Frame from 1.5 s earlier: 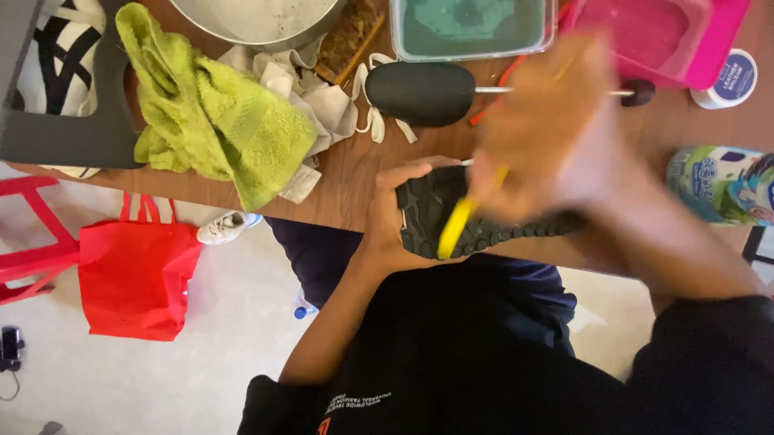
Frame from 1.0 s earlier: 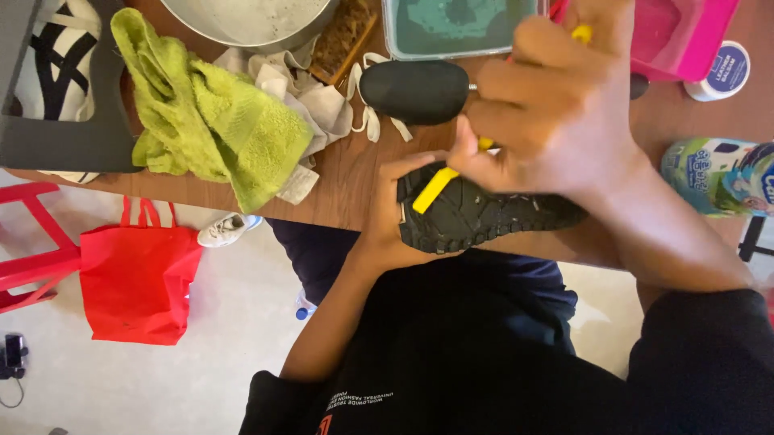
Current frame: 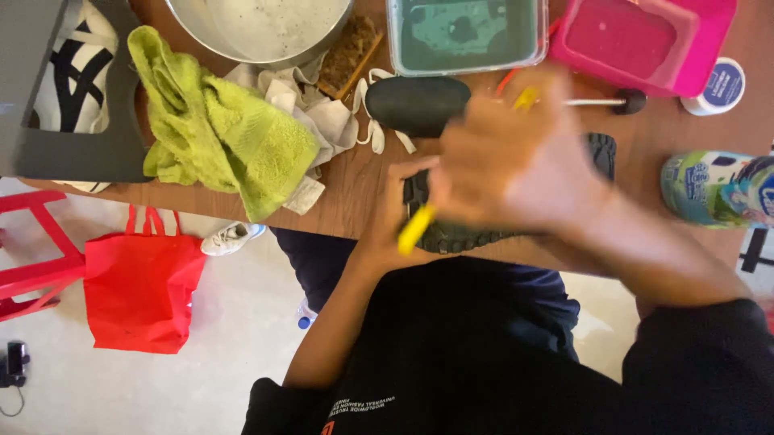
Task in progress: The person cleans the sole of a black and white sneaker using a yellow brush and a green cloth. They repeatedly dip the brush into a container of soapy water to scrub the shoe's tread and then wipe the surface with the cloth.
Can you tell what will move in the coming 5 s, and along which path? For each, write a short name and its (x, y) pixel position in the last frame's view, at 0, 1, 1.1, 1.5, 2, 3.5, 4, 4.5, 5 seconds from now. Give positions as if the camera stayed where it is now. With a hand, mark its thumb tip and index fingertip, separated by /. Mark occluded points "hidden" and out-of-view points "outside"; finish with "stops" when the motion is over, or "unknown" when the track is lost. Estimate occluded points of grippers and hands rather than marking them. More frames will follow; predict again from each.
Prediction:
black and white sneaker: (502, 199) (533, 205) (527, 204) (513, 188) (499, 159) (518, 184) (514, 180) (503, 181) (501, 182)
yellow brush: (453, 187) (584, 195) (583, 192) (595, 158) (550, 34) (623, 203) (601, 200) (591, 159) (591, 148)
left hand: (453, 220)/(430, 160) (519, 248)/(512, 177) (522, 244)/(512, 166) (520, 226)/(509, 141) (516, 203)/(473, 119) (517, 230)/(512, 154) (516, 227)/(507, 153) (511, 227)/(500, 148) (510, 227)/(497, 148)
right hand: (438, 145)/(481, 171) (602, 171)/(607, 199) (603, 171)/(601, 195) (625, 162)/(605, 167) (566, 44)/(563, 32) (610, 180)/(639, 222) (625, 166)/(626, 192) (623, 115)/(622, 146) (612, 112)/(626, 148)

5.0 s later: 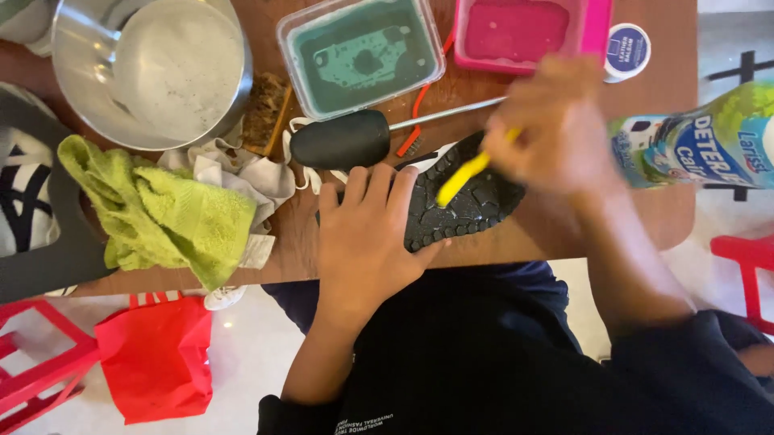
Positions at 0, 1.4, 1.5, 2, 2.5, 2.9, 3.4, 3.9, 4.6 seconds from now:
black and white sneaker: (421, 203) (409, 216) (409, 218) (406, 219) (407, 219) (396, 201) (384, 185) (391, 182) (402, 216)
yellow brush: (493, 152) (512, 186) (490, 221) (482, 165) (507, 161) (466, 116) (454, 63) (458, 64) (502, 164)
left hand: (443, 241)/(406, 174) (464, 250)/(400, 183) (467, 252)/(406, 176) (454, 248)/(392, 213) (431, 255)/(394, 212) (424, 248)/(392, 156) (427, 229)/(379, 135) (424, 230)/(387, 145) (430, 256)/(396, 184)
right hand: (502, 116)/(523, 146) (526, 150)/(548, 184) (496, 174)/(517, 201) (483, 124)/(513, 158) (512, 127)/(541, 164) (493, 118)/(481, 109) (469, 69)/(464, 60) (477, 64)/(473, 59) (467, 158)/(511, 169)

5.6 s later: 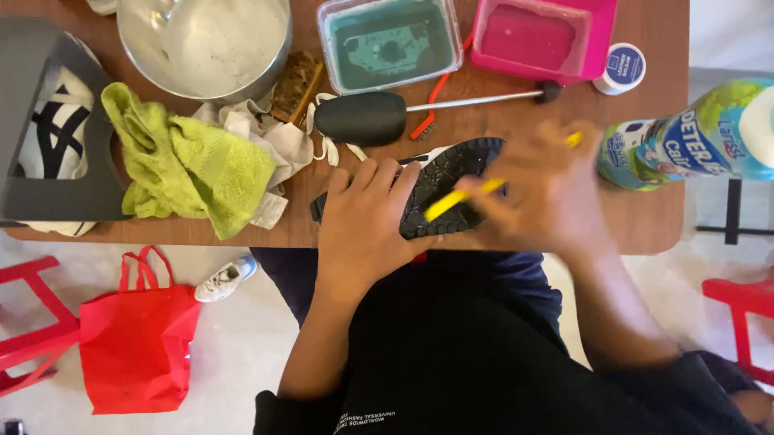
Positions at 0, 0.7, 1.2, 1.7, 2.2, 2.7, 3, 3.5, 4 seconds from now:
black and white sneaker: (411, 196) (415, 197) (411, 210) (405, 202) (409, 194) (399, 204) (397, 203) (402, 208) (400, 192)
yellow brush: (493, 185) (535, 213) (519, 221) (535, 183) (514, 186) (484, 199) (475, 202) (502, 163) (505, 102)
left hand: (441, 240)/(414, 169) (442, 229)/(441, 147) (447, 238)/(429, 165) (457, 232)/(427, 153) (468, 214)/(427, 152) (440, 225)/(427, 157) (431, 225)/(426, 157) (444, 224)/(429, 161) (425, 235)/(391, 147)
right hand: (460, 178)/(497, 188) (514, 206)/(538, 222) (509, 192)/(527, 218) (526, 168)/(539, 193) (499, 165)/(519, 196) (479, 164)/(498, 186) (495, 156)/(505, 183) (489, 132)/(514, 163) (520, 111)/(509, 98)

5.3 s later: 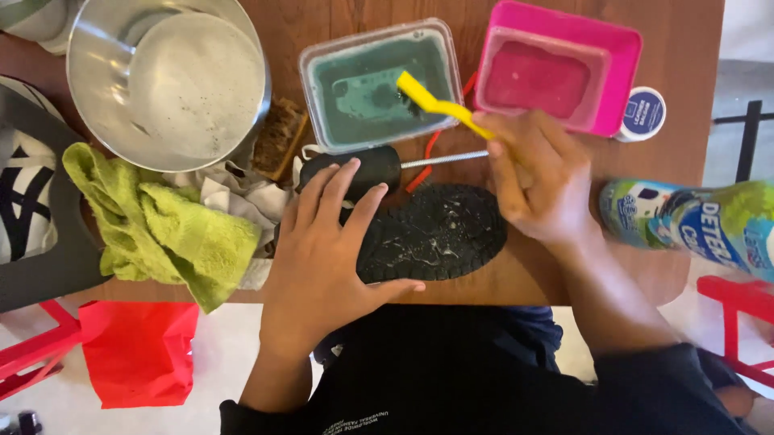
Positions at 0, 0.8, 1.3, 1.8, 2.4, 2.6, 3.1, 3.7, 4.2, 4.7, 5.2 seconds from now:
black and white sneaker: (393, 238) (401, 269) (378, 281) (374, 285) (373, 285) (375, 276) (369, 259) (374, 265) (374, 270) (380, 279) (380, 278)
yellow brush: (466, 117) (504, 149) (498, 264) (484, 214) (449, 232) (528, 169) (553, 207) (546, 203) (534, 201) (503, 248) (506, 236)
left hand: (425, 284)/(381, 190) (436, 295)/(402, 218) (423, 291)/(353, 246) (422, 293)/(359, 244) (425, 283)/(367, 235) (415, 294)/(355, 233) (417, 282)/(345, 216) (414, 289)/(353, 220) (405, 298)/(356, 230) (416, 296)/(368, 233) (417, 299)/(368, 232)
right hand: (494, 142)/(481, 119) (534, 147)/(509, 137) (494, 224)/(526, 244) (475, 175)/(509, 212) (443, 190)/(477, 217) (498, 144)/(534, 181) (521, 194)/(560, 228) (522, 188)/(554, 223) (516, 186)/(551, 213) (487, 219)/(529, 239) (505, 200)/(532, 220)

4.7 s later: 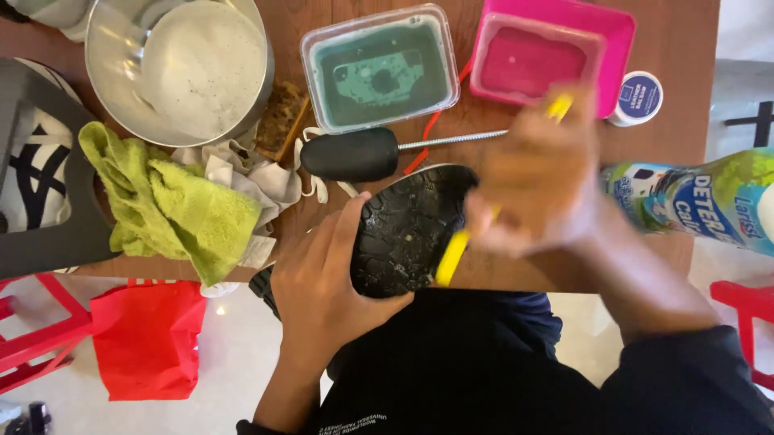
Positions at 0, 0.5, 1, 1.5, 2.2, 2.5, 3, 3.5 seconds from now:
yellow brush: (493, 208) (495, 196) (547, 145) (482, 159) (523, 169) (526, 172) (554, 181) (537, 201)
left hand: (411, 264)/(362, 196) (412, 267)/(363, 196) (415, 267)/(374, 194) (432, 274)/(382, 183) (434, 272)/(389, 197) (433, 274)/(391, 198) (434, 277)/(402, 199) (433, 283)/(428, 189)
right hand: (477, 177)/(520, 200) (494, 158)/(524, 183) (521, 123)/(552, 158) (494, 165)/(504, 194) (483, 149)/(525, 182) (494, 147)/(549, 180) (538, 166)/(566, 191) (536, 184)/(545, 216)

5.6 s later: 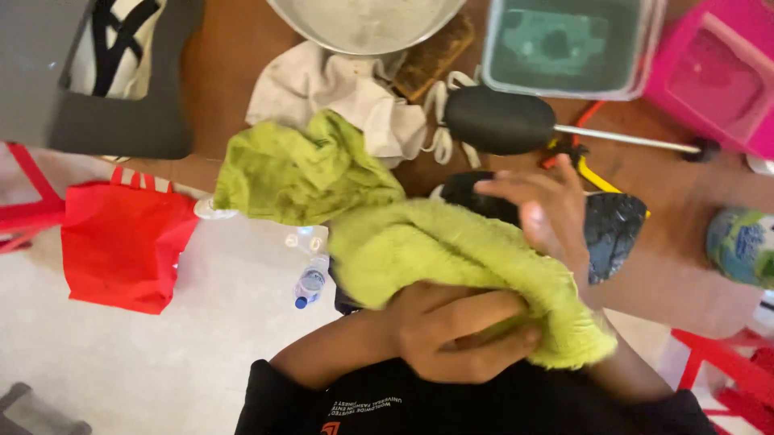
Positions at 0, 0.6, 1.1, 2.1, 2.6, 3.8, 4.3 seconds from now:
green cloth: (411, 236) (510, 273) (571, 304) (545, 254) (538, 217) (535, 244) (652, 287)
left hand: (518, 346)/(528, 344) (454, 294)/(421, 240) (567, 390)/(547, 345) (456, 232)/(487, 163) (452, 221)/(491, 152) (438, 207)/(491, 168) (495, 197)/(498, 152)
right hand: (543, 218)/(488, 197) (575, 331)/(571, 282) (551, 396)/(546, 260) (510, 268)/(536, 260) (489, 248)/(510, 197) (512, 284)/(473, 264) (631, 276)/(618, 266)

